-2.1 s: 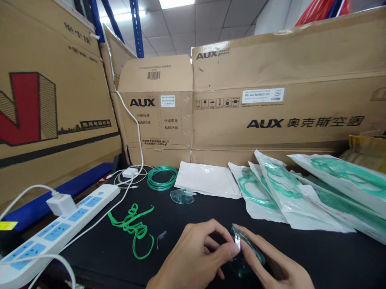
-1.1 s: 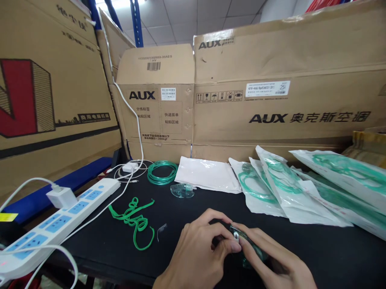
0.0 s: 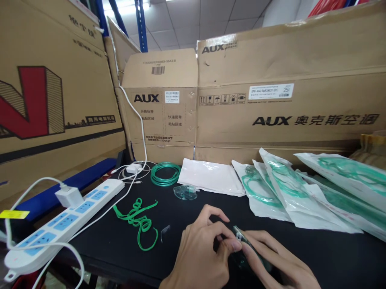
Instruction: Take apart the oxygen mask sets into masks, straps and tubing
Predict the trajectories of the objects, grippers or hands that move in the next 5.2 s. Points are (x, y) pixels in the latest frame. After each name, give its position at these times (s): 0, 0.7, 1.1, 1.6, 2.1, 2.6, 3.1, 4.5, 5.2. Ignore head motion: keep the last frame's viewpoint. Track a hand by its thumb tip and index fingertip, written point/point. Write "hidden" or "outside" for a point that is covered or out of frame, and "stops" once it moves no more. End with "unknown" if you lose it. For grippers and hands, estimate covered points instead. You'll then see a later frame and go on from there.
clear green oxygen mask: (249, 249) (252, 249) (244, 254) (243, 251) (247, 251) (233, 245) (227, 241) (188, 192) (186, 193)
metal nose clip: (238, 235) (240, 235) (235, 233) (228, 238) (230, 244) (220, 234) (176, 233) (165, 232) (165, 232)
left hand: (230, 241)/(236, 248) (236, 240)/(239, 247) (235, 236)/(237, 225) (231, 249)/(239, 228) (230, 251)/(242, 240) (224, 244)/(232, 234) (177, 246)/(186, 229) (178, 192)/(181, 187) (181, 192)/(181, 187)

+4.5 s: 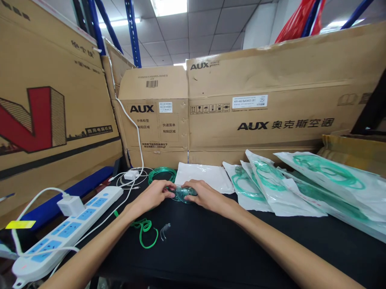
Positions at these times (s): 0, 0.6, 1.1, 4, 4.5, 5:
coiled green tubing: (326, 171) (326, 171) (315, 163) hidden hidden (256, 237)
white and clear packaging pouch: (329, 177) (329, 177) (338, 174) (200, 177) stops
left hand: (174, 193)/(177, 189) (177, 193)/(177, 189) (194, 217)/(196, 211) (183, 163)/(179, 158) (210, 182)/(209, 175) (225, 187)/(223, 181)
right hand: (182, 197)/(180, 190) (249, 171)/(246, 162) (309, 166)/(313, 161) unknown

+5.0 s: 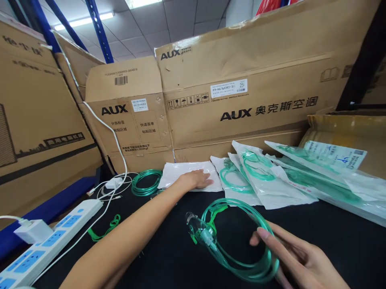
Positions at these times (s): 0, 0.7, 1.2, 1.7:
clear green oxygen mask: (200, 230) (198, 238) (197, 261) (196, 274)
coiled green tubing: (240, 239) (233, 230) (227, 233) (221, 237)
green elastic strap: (212, 218) (217, 216) (197, 274) outside
left hand: (213, 183)/(212, 177) (217, 250)/(217, 236) (211, 246)/(206, 263) (207, 253)/(199, 273)
right hand: (252, 226)/(243, 228) (218, 255)/(218, 263) unknown

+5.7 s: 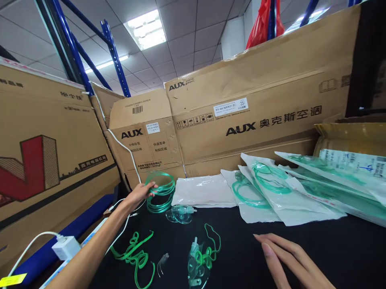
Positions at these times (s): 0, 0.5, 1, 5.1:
clear green oxygen mask: (198, 267) (198, 267) (217, 254) hidden
coiled green tubing: (160, 187) (159, 197) stops
green elastic strap: (209, 249) (209, 249) (241, 231) (195, 264)
left hand: (159, 178)/(159, 185) (172, 208)/(169, 198) (215, 272)/(220, 238) (190, 250)/(201, 238)

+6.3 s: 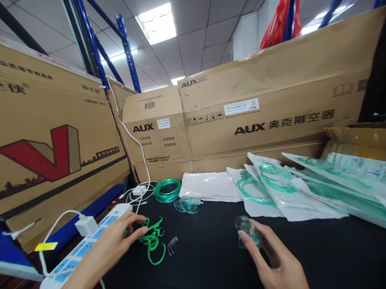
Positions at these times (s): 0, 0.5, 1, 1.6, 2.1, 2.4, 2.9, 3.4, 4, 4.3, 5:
clear green oxygen mask: (248, 231) (238, 236) (231, 238) (229, 239) (225, 243) (233, 240) (227, 241) (236, 242) (229, 244) (224, 237) (224, 238)
metal nose clip: hidden (233, 235) (223, 235) (221, 239) (221, 241) (226, 234) (223, 229) (229, 233) (217, 233) (211, 229) (211, 230)
green elastic strap: (149, 231) (141, 233) stops
left hand: (148, 227)/(149, 224) (178, 234)/(175, 228) (221, 225)/(227, 237) (220, 238)/(225, 237) (220, 237)/(220, 236) (224, 235)/(223, 235) (221, 229)/(224, 238) (227, 234)/(228, 237) (218, 245)/(221, 228) (213, 238)/(215, 222) (213, 240)/(217, 224)
right hand: (241, 233)/(242, 223) (234, 239)/(232, 225) (230, 245)/(226, 225) (227, 243)/(221, 226) (222, 233)/(215, 222) (228, 231)/(222, 222) (225, 233)/(218, 222) (230, 230)/(223, 224) (226, 235)/(224, 233) (223, 246)/(218, 227) (223, 244)/(218, 225)

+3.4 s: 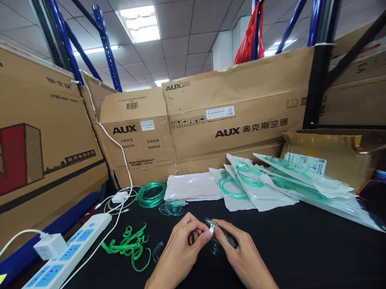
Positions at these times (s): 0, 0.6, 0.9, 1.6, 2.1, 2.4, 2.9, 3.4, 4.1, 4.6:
clear green oxygen mask: (218, 236) (212, 239) (207, 233) (208, 235) (206, 237) (207, 238) (206, 239) (207, 236) (184, 200) (177, 206)
metal nose clip: (212, 229) (201, 231) (196, 228) (195, 229) (194, 231) (188, 223) (156, 255) (157, 251) stops
left hand: (210, 230)/(211, 233) (202, 242)/(205, 225) (198, 236)/(200, 220) (198, 238)/(201, 222) (196, 239)/(198, 223) (189, 228)/(193, 214) (168, 257)/(164, 256) (161, 251)/(164, 237) (173, 205)/(176, 200) (171, 205)/(174, 198)
right hand: (213, 227)/(207, 222) (209, 231)/(208, 230) (207, 242)/(202, 225) (206, 240)/(202, 224) (206, 242)/(202, 224) (207, 241)/(202, 226) (206, 242)/(203, 225) (207, 244)/(204, 228) (189, 200)/(189, 192) (183, 212)/(180, 201)

